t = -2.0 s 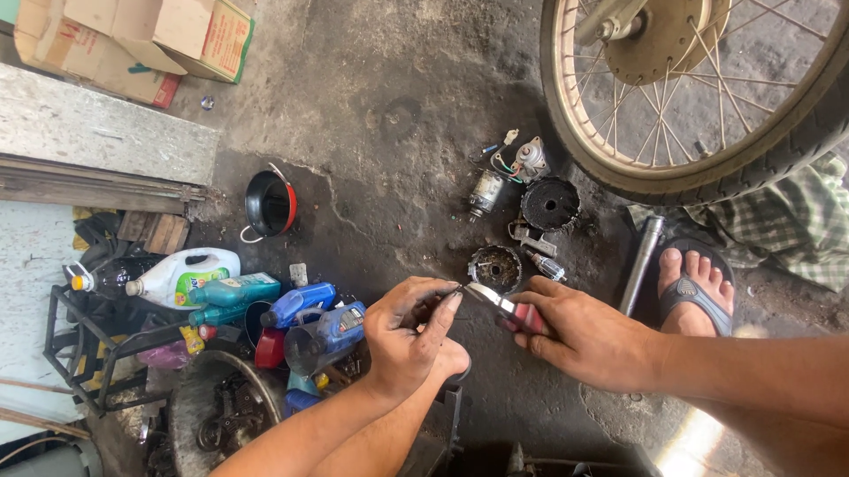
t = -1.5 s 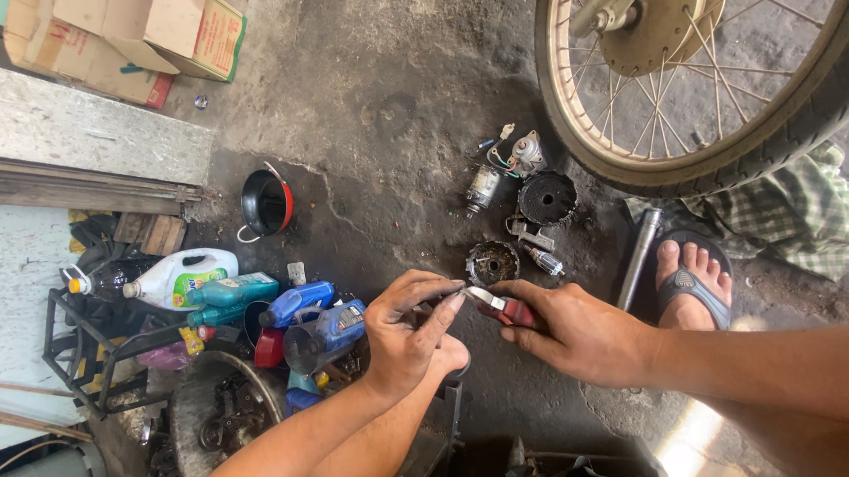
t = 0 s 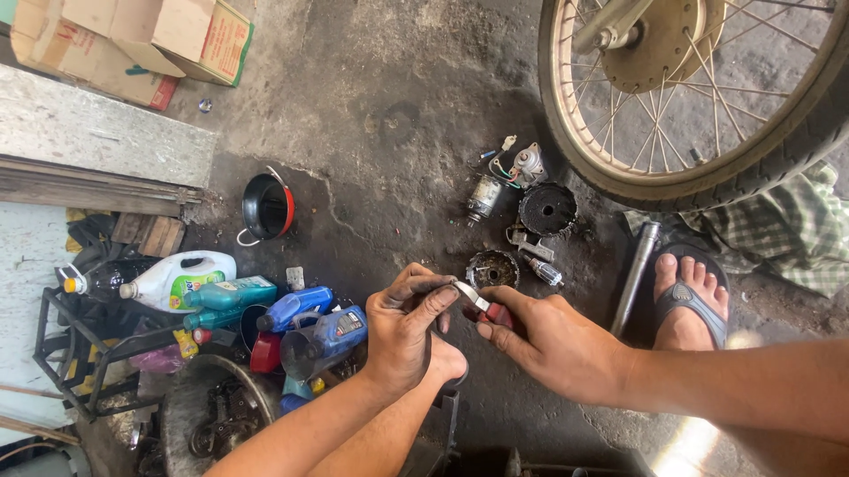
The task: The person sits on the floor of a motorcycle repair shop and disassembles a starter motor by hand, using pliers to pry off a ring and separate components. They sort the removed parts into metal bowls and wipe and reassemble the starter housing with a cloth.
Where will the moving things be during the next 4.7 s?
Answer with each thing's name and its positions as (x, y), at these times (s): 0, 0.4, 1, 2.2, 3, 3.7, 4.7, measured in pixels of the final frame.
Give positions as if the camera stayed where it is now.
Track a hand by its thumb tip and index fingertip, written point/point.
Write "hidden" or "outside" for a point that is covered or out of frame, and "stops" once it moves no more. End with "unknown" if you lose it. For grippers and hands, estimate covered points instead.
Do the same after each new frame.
red-handled pliers: (491, 310) (522, 306) (535, 276) (519, 313) (523, 316) (518, 312) (517, 322)
tiny dark metal ring: (454, 281) (445, 287) (430, 260) (452, 296) (454, 299) (451, 293) (452, 309)
left hand: (450, 295)/(453, 288) (442, 302)/(442, 293) (422, 273)/(426, 259) (436, 298)/(449, 289) (440, 303)/(449, 292) (437, 297)/(446, 289) (444, 306)/(453, 305)
right hand: (482, 330)/(485, 313) (507, 317)/(540, 323) (534, 316)/(558, 325) (515, 350)/(533, 330) (518, 355)/(532, 327) (515, 343)/(530, 328) (528, 349)/(514, 313)

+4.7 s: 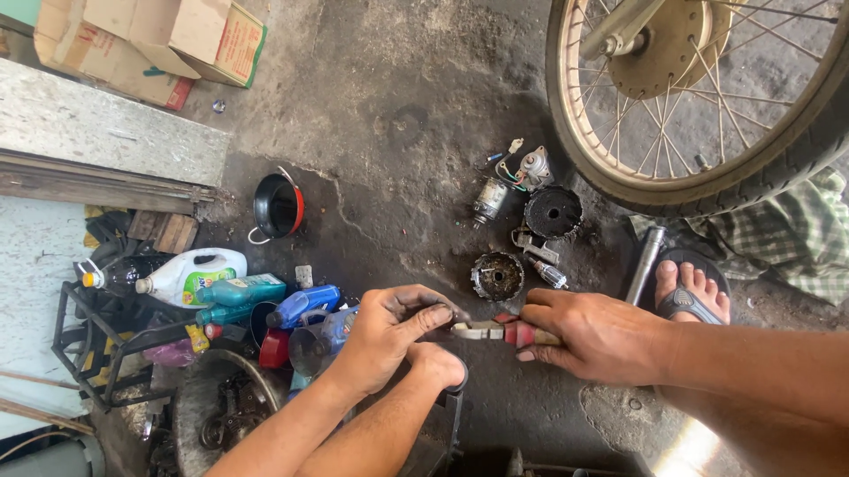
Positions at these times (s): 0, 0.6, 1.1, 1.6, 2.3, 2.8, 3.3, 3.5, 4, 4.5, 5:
tiny dark metal ring: (454, 318) (453, 310) (453, 310) (449, 301) (454, 297) (455, 297) (454, 297) (453, 294) (452, 293) (444, 294) (444, 300)
left hand: (446, 315)/(455, 314) (442, 313)/(451, 304) (441, 310)/(450, 302) (436, 304)/(445, 294) (441, 298)/(451, 292) (441, 296)/(453, 291) (442, 296)/(453, 291) (442, 296)/(452, 288) (442, 299)/(447, 288) (436, 301)/(438, 291) (435, 305)/(435, 297)
right hand: (527, 360)/(515, 323) (520, 356)/(521, 328) (519, 356)/(523, 329) (516, 352)/(534, 338) (517, 353)/(530, 335) (516, 354)/(531, 334) (517, 351)/(534, 333) (517, 346)/(522, 329) (508, 343)/(519, 335) (498, 350)/(513, 364) (501, 354)/(518, 379)

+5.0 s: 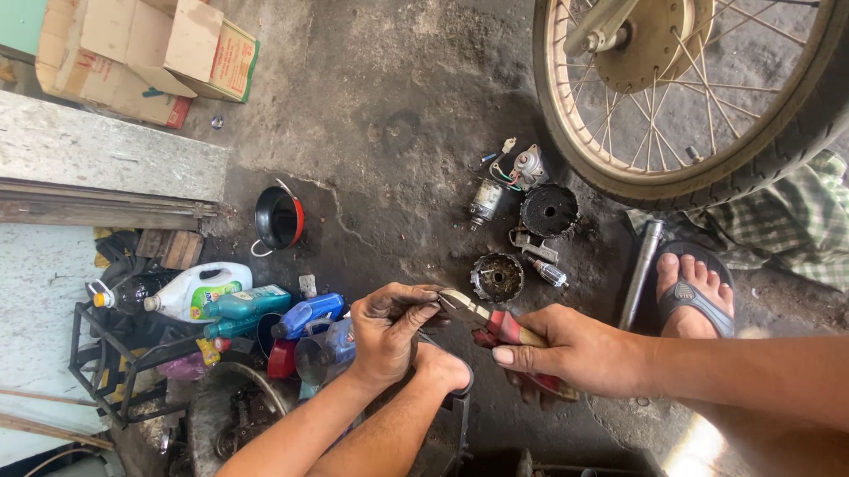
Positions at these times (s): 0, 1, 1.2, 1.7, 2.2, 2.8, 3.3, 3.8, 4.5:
red-handled pliers: (501, 329) (502, 331) (501, 322) (509, 301) (514, 288) hidden hidden hidden hidden
green checkered cloth: (773, 221) (773, 221) (773, 221) (773, 221) (813, 219) (555, 300) (488, 321) (508, 319) (533, 316)
tiny dark metal ring: (439, 299) (439, 307) (435, 297) hidden hidden (461, 273) hidden hidden hidden
left hand: (431, 305)/(431, 297) (432, 312)/(430, 305) (426, 301)/(424, 295) (377, 262)/(380, 253) unknown
right hand: (495, 352)/(515, 375) (497, 362)/(524, 373) (498, 349)/(524, 364) (581, 287)/(599, 282) (731, 224)/(745, 194) (579, 282)/(557, 249) (471, 288)/(470, 287) (480, 295)/(472, 287) (484, 292)/(467, 281)

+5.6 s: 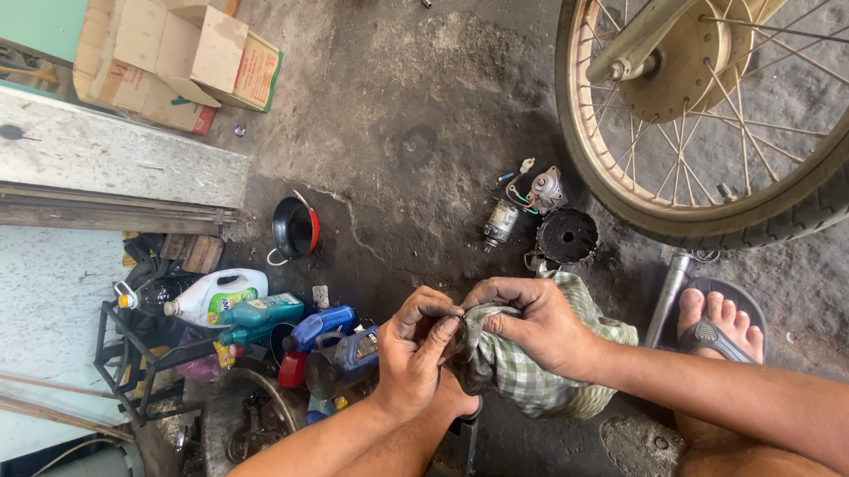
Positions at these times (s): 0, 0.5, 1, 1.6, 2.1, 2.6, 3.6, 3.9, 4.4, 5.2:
green checkered cloth: (541, 358) (544, 357) (548, 358) (550, 356) (556, 347) (565, 353) (576, 344) (577, 347) (577, 352) (575, 366)
tiny dark metal ring: (462, 315) (463, 316) (465, 315) (466, 316) (464, 318) (455, 310) (445, 308) (440, 310) (449, 312) (452, 318)
left hand: (454, 320)/(455, 320) (455, 322)/(457, 322) (458, 321)/(459, 323) (458, 321)/(459, 322) (455, 320)/(457, 324) (449, 325)/(447, 311) (441, 321)/(432, 308) (441, 324)/(427, 316) (444, 333)/(449, 319) (435, 347)/(452, 320)
right hand: (483, 325)/(467, 312) (484, 324)/(468, 310) (484, 323)/(468, 312) (485, 322)/(468, 309) (486, 324)/(467, 312) (486, 333)/(462, 311) (490, 354)/(455, 306) (489, 359)/(453, 306) (491, 344)/(455, 312) (492, 346)/(455, 321)

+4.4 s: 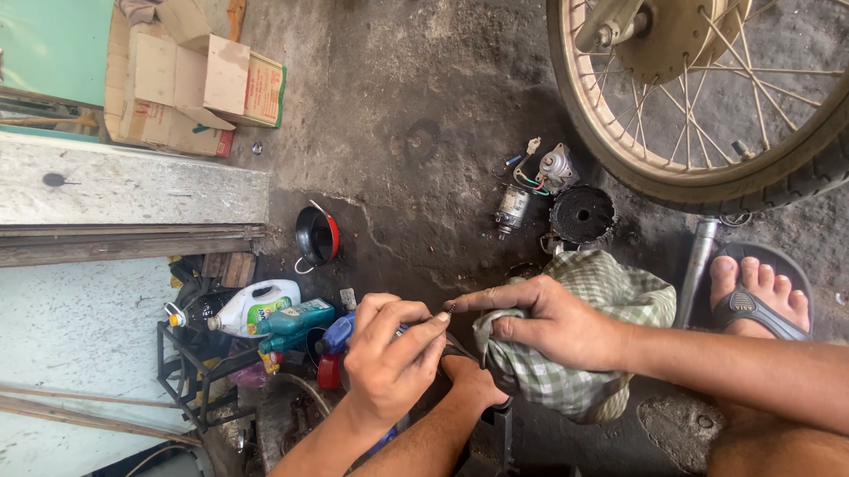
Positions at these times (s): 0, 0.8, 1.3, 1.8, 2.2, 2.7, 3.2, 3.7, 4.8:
green checkered cloth: (578, 339) (580, 354) (581, 353) (587, 348) (589, 348) (593, 349) (653, 302) (626, 331) (644, 360)
left hand: (442, 328)/(442, 314) (434, 342)/(446, 315) (438, 339)/(447, 318) (448, 323)/(444, 323) (446, 319)/(446, 319) (452, 322)/(448, 320) (478, 303)/(472, 300) (538, 282)/(532, 279) (503, 225)/(489, 207)
right hand: (494, 335)/(456, 305) (497, 337)/(459, 314) (495, 332)/(462, 316) (495, 334)/(463, 317) (497, 335)/(463, 315) (499, 333)/(468, 317) (582, 386)/(551, 352) (551, 305)/(550, 296) (634, 313)/(646, 296)

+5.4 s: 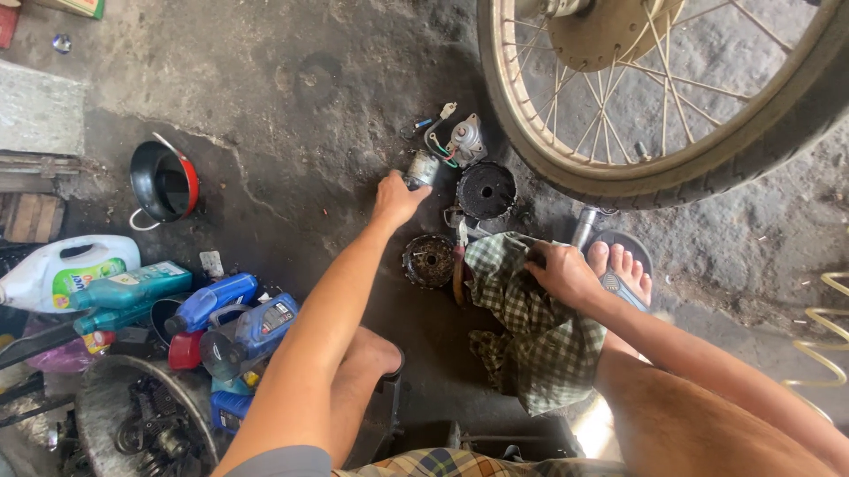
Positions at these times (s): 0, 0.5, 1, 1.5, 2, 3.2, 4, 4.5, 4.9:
green checkered cloth: (540, 323) (540, 324) (532, 326) (531, 321) (550, 361) stops
silver starter end housing with wires: (466, 139) (466, 139) (466, 139) (457, 137) (423, 166) (393, 303) (404, 305) (408, 301) (402, 296)
cylindrical metal starter motor body: (422, 170) (417, 205) (425, 201) (434, 197) stops
left hand: (429, 190)/(401, 180) (404, 225)/(402, 190) (441, 195)/(427, 168) (460, 154)/(443, 148) (377, 143)/(393, 148) (356, 276)/(385, 278) (359, 275)/(376, 291) (361, 275)/(376, 296) (355, 272)/(374, 289)
right hand: (525, 267)/(534, 255) (529, 244)/(538, 233) (529, 239)/(543, 232) (527, 242)/(539, 225) (504, 235)/(506, 201) (442, 321)/(434, 276) (444, 311)/(432, 273) stops

